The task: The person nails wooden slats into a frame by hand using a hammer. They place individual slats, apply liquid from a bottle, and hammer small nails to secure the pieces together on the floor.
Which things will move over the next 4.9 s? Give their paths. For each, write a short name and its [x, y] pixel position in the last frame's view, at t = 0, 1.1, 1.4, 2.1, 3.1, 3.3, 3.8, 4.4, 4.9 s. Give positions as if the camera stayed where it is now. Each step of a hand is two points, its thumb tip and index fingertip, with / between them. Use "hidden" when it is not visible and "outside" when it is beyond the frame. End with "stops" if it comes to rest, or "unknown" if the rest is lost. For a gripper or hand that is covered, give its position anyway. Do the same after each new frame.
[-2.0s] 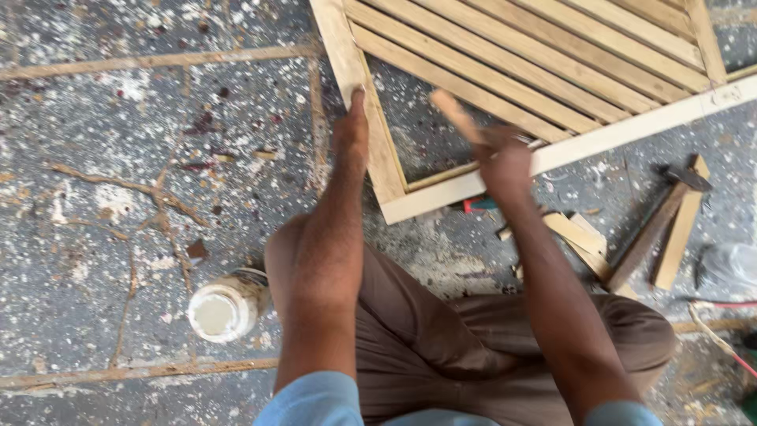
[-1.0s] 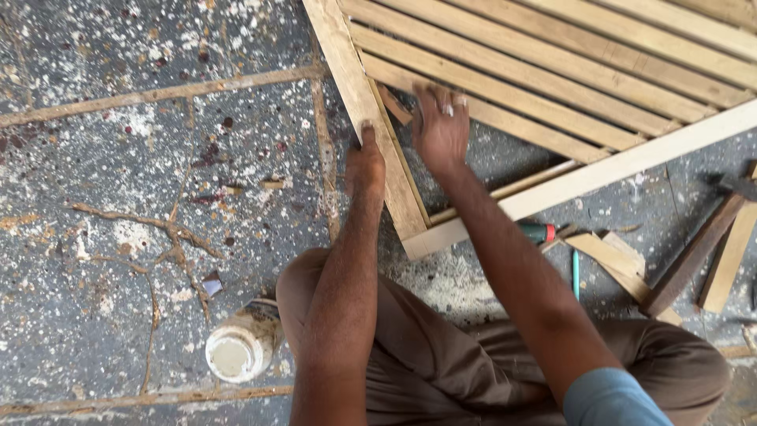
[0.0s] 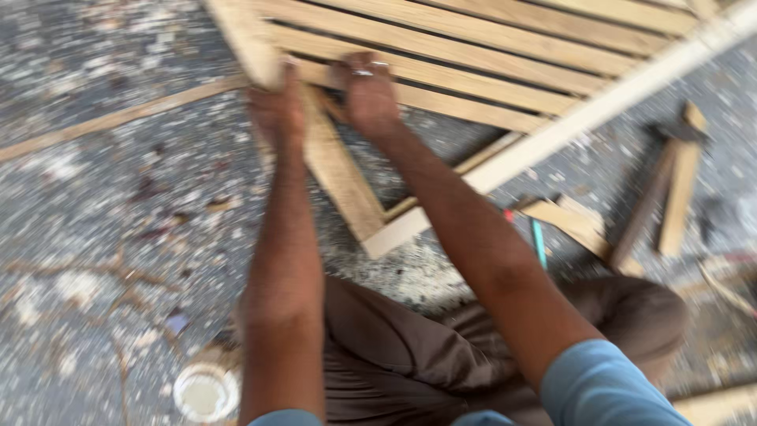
short pale angle-cut slat: [554, 217] [540, 212] [452, 111] [286, 43] [495, 256] [530, 270] stops
left hand: [296, 73]/[245, 62] [298, 55]/[242, 76] [294, 64]/[242, 78] [283, 68]/[244, 77] [279, 71]/[242, 59] [275, 76]/[249, 62] [270, 77]/[265, 74] [266, 64]/[243, 57] [403, 137]/[408, 126]
right hand: [326, 98]/[338, 63] [546, 217]/[558, 207] [452, 129]/[461, 104] [299, 52]/[285, 33] [506, 258]/[499, 242] [625, 210]/[616, 208] [696, 176]/[716, 162] [702, 179]/[739, 157] [455, 169]/[473, 135]

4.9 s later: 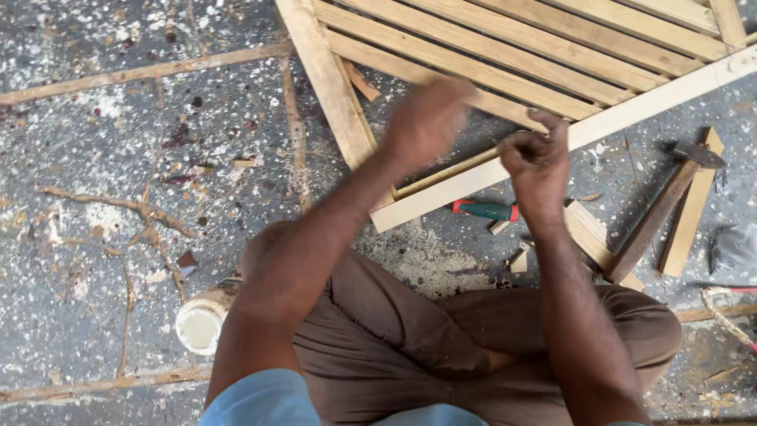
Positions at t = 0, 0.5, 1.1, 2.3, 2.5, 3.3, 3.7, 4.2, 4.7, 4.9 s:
small metal nail: hidden [543, 150] hidden hidden [326, 43] [324, 47] [324, 47] [328, 50] [334, 50] [335, 46]
left hand: [460, 109]/[468, 98] [433, 98]/[456, 84] [328, 42]/[327, 40] [328, 39]/[323, 30] [323, 36]/[320, 31] [327, 44]/[327, 42] [327, 44]/[325, 41] [330, 49]/[328, 42] [332, 50]/[322, 29] [334, 47]/[324, 27]
right hand: [508, 147]/[532, 114] [537, 161]/[544, 143] [649, 234]/[693, 226] [376, 87]/[345, 47] [384, 93]/[356, 49] [377, 89]/[354, 49] [375, 90]/[354, 50] [372, 90]/[351, 47] [683, 204]/[686, 217] [674, 218]/[686, 217]

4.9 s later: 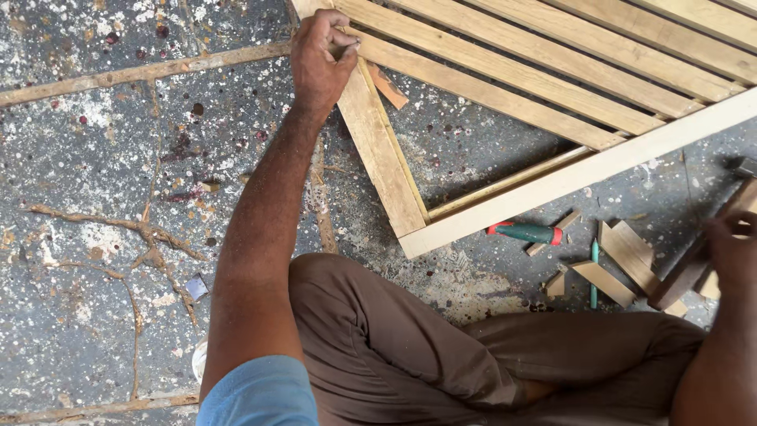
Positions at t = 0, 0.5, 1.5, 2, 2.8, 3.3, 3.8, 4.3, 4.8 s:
wooden-handled hammer: [707, 246] [682, 205] [348, 72] [365, 96] [422, 119] [342, 72] [315, 85] [312, 67] [292, 85]
left hand: [354, 43]/[345, 21] [355, 42]/[344, 23] [350, 46]/[341, 25] [353, 61]/[345, 38] [353, 30]/[291, 23] [347, 32]/[293, 19] [347, 29]/[295, 20] [344, 27]/[294, 19] [343, 19]/[294, 10]
right hand: [709, 223]/[720, 221] [671, 178]/[703, 154] [405, 100]/[412, 65] [412, 115]/[419, 85] [444, 155]/[462, 118] [408, 110]/[413, 77] [403, 104]/[401, 76] [397, 98]/[404, 67] [392, 104]/[388, 72]

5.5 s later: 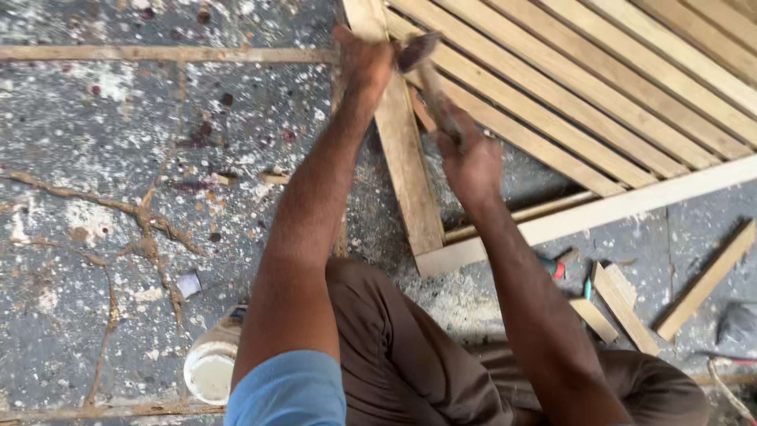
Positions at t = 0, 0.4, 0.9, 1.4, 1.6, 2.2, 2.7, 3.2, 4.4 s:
wooden-handled hammer: [433, 92] [446, 83] [422, 115] [429, 97] [440, 103] [623, 275] [566, 266] [521, 256] [595, 299]
left hand: [404, 45]/[350, 27] [391, 47]/[352, 35] [387, 59]/[359, 46] [391, 70]/[368, 61] [388, 67]/[369, 58] [364, 88]/[359, 78] outside [709, 249]/[717, 250] [420, 62]/[423, 58]
right hand: [442, 127]/[450, 103] [442, 132]/[453, 104] [438, 146]/[443, 117] [434, 145]/[445, 121] [437, 140]/[446, 114] [611, 304]/[632, 276] [559, 320]/[565, 295] [514, 327]/[511, 306] [587, 333]/[605, 299]

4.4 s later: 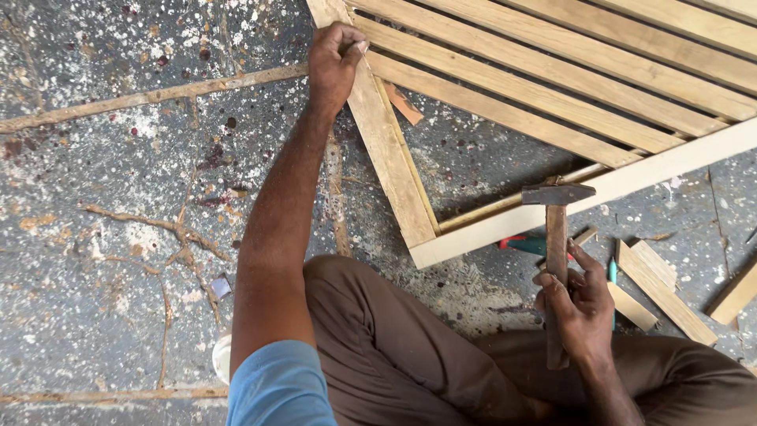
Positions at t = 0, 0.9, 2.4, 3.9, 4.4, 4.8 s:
wooden-handled hammer: [556, 246] [522, 242] [404, 51] [404, 45] [387, 52] [412, 34]
left hand: [363, 46]/[362, 42] [372, 49]/[368, 51] [372, 48]/[360, 23] [392, 70]/[323, 43] [391, 61]/[323, 31] [398, 59]/[329, 31]
right hand: [547, 280]/[569, 246] [518, 281]/[538, 242] [420, 93]/[420, 61] [418, 89]/[415, 67] [412, 86]/[409, 56] [418, 86]/[415, 61]

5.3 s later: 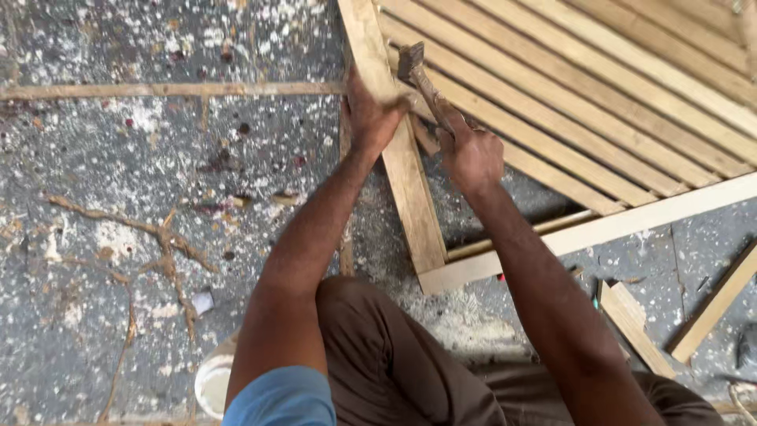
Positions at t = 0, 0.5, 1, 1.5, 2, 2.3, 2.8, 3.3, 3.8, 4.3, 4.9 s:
wooden-handled hammer: [428, 95] [439, 79] [448, 91] [573, 263] [554, 282] [546, 253] [561, 259] [564, 262] [570, 268] [562, 294] [550, 281]
small metal nail: hidden hidden hidden hidden hidden hidden hidden hidden hidden [372, 80] [413, 95]
left hand: [414, 102]/[354, 62] [411, 103]/[352, 65] [409, 104]/[351, 65] [383, 104]/[369, 87] [724, 206]/[724, 206] [742, 256]/[748, 243] [719, 256]/[725, 247] [713, 258]/[715, 251] [608, 131]/[622, 121] [374, 78]/[374, 74] [413, 94]/[412, 92]
right hand: [443, 127]/[446, 97] [444, 136]/[445, 101] [464, 132]/[463, 107] [570, 295]/[579, 271] [551, 298]/[556, 271] [534, 306]/[536, 279] [546, 310]/[550, 279] [549, 316]/[556, 283] [555, 298]/[573, 266] [558, 323]/[569, 289] [552, 321]/[564, 285]

